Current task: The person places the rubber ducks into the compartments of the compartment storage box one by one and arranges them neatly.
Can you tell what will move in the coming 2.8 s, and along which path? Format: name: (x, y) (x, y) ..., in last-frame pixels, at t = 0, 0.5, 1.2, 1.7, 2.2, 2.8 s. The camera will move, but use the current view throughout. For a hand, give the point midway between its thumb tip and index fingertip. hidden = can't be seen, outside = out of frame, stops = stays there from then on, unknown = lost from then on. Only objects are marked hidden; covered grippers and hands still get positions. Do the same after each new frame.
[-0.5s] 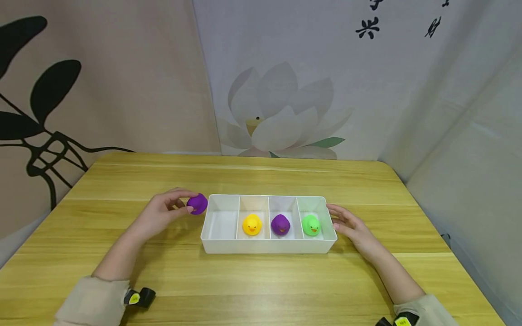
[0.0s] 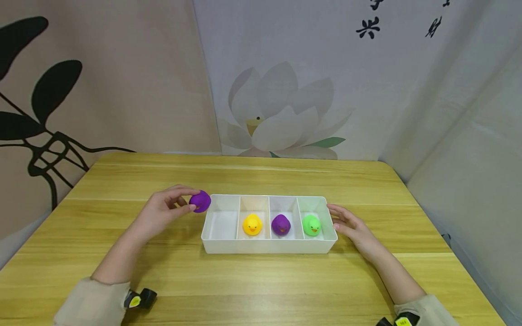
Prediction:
purple rubber duck: (200, 202) (213, 207) (224, 215) (224, 220) (224, 222) (225, 225)
left hand: (193, 200) (208, 206) (218, 215) (220, 219) stops

